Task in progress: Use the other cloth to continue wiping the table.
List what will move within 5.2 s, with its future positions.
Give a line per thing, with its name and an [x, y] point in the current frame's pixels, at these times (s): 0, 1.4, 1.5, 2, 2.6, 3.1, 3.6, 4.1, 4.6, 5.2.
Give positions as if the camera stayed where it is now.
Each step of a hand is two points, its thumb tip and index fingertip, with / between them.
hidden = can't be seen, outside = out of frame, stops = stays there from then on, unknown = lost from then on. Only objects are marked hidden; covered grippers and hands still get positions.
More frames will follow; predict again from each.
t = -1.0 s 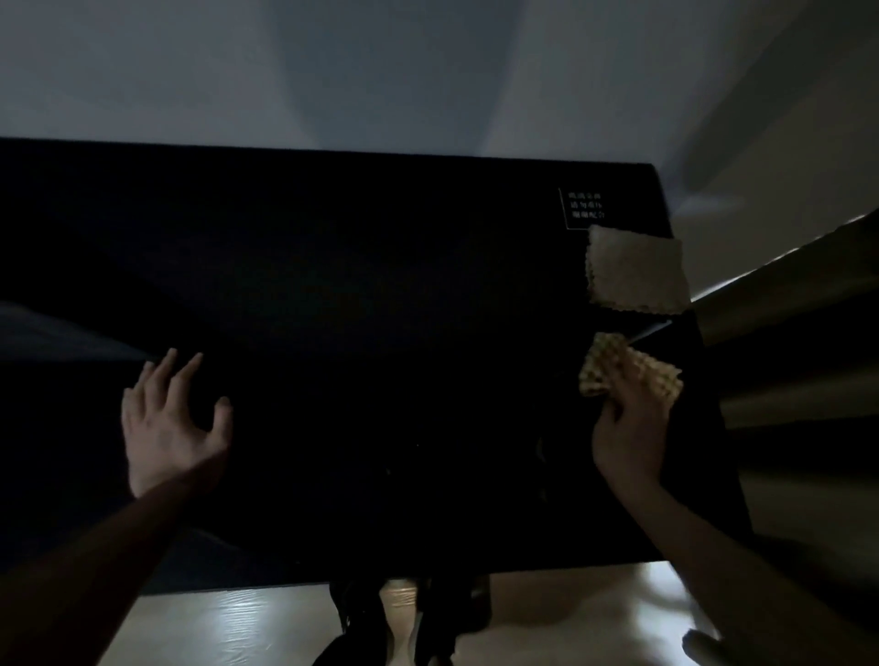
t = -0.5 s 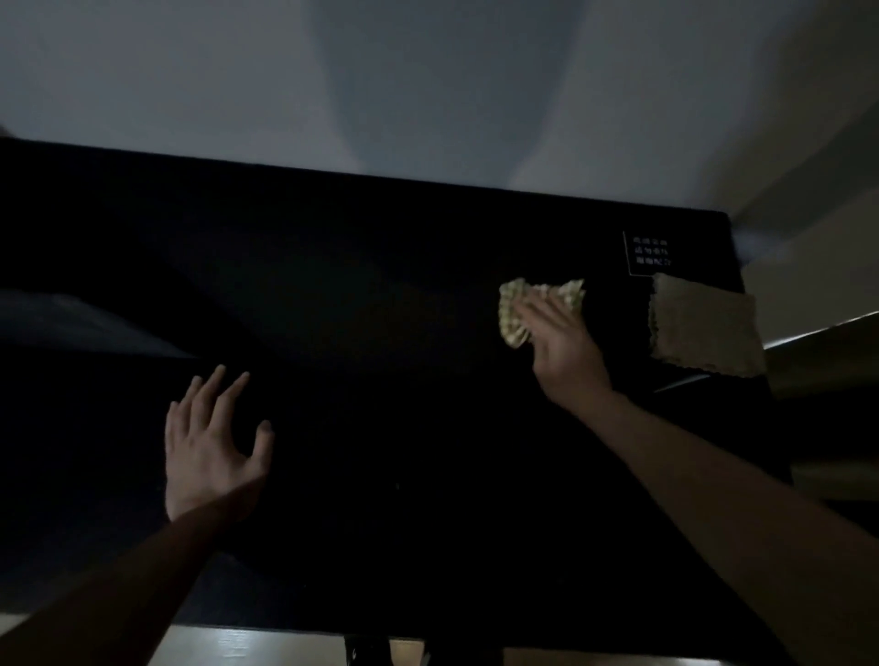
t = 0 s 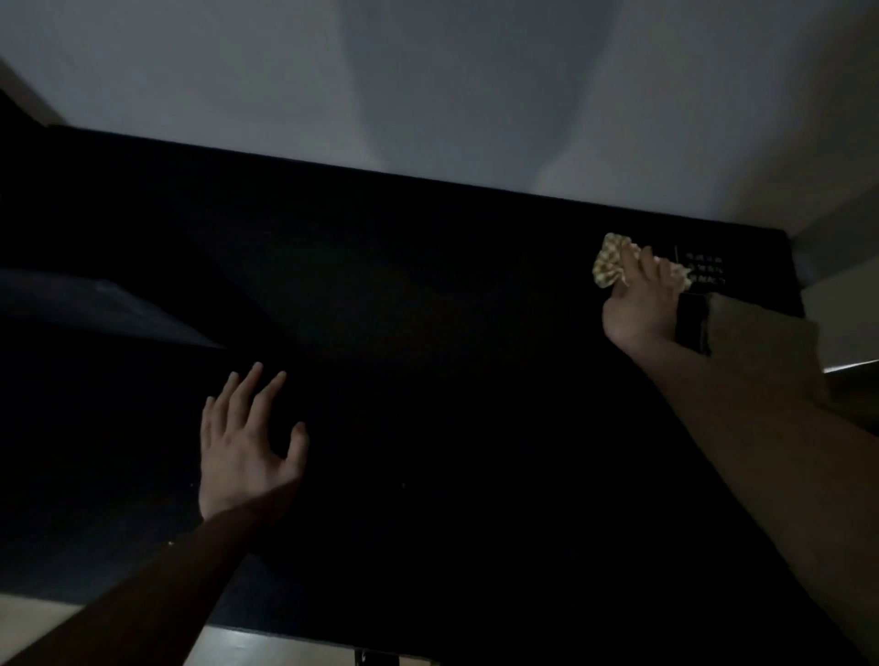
yellow checkered cloth: [636, 265] [296, 451] [218, 485] outside [529, 502] [768, 574] [805, 506] [793, 566] [611, 541] [637, 615]
left hand: [301, 425]/[278, 375] [166, 439]/[178, 406] [98, 459]/[108, 426] [269, 548]/[261, 469] [348, 573]/[321, 472] [447, 573]/[421, 464] [564, 607]/[513, 479] [569, 608]/[514, 479] [521, 618]/[509, 490] [531, 574]/[511, 555]
right hand: [620, 291]/[626, 255] [294, 497]/[270, 440] [218, 536]/[191, 483] outside [525, 548]/[508, 480] [778, 627]/[743, 544] [805, 558]/[758, 496] [824, 618]/[766, 543] [617, 610]/[582, 541] [658, 597]/[694, 546]

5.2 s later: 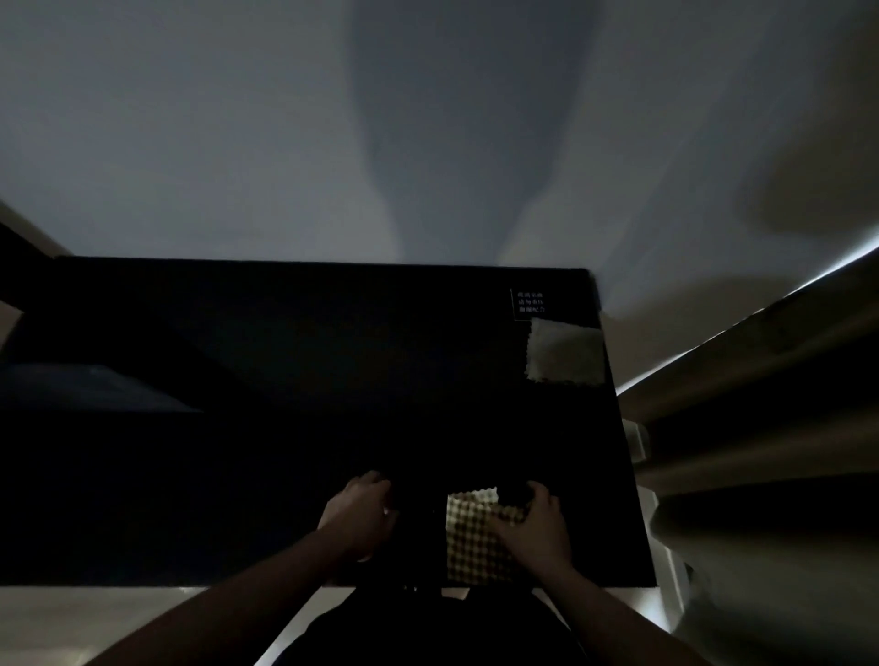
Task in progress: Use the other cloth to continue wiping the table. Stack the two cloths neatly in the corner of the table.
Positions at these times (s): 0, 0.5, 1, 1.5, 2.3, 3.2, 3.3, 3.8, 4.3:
yellow checkered cloth: [483, 536] [500, 470] [574, 341] [601, 313] [589, 330] [562, 284] stops
left hand: [400, 510]/[392, 504] [438, 471]/[448, 460] [564, 312]/[562, 315] [583, 287]/[587, 293] [571, 321]/[569, 313] [542, 315]/[546, 294] [539, 321]/[546, 293] [553, 320]/[547, 291] [563, 352]/[547, 352]
right hand: [491, 519]/[524, 487] [511, 446]/[517, 447] [604, 315]/[620, 315] [610, 312]/[587, 307] [597, 332]/[598, 318] [570, 317]/[569, 295] [568, 319]/[565, 304] [585, 324]/[589, 304] [600, 349]/[606, 335]

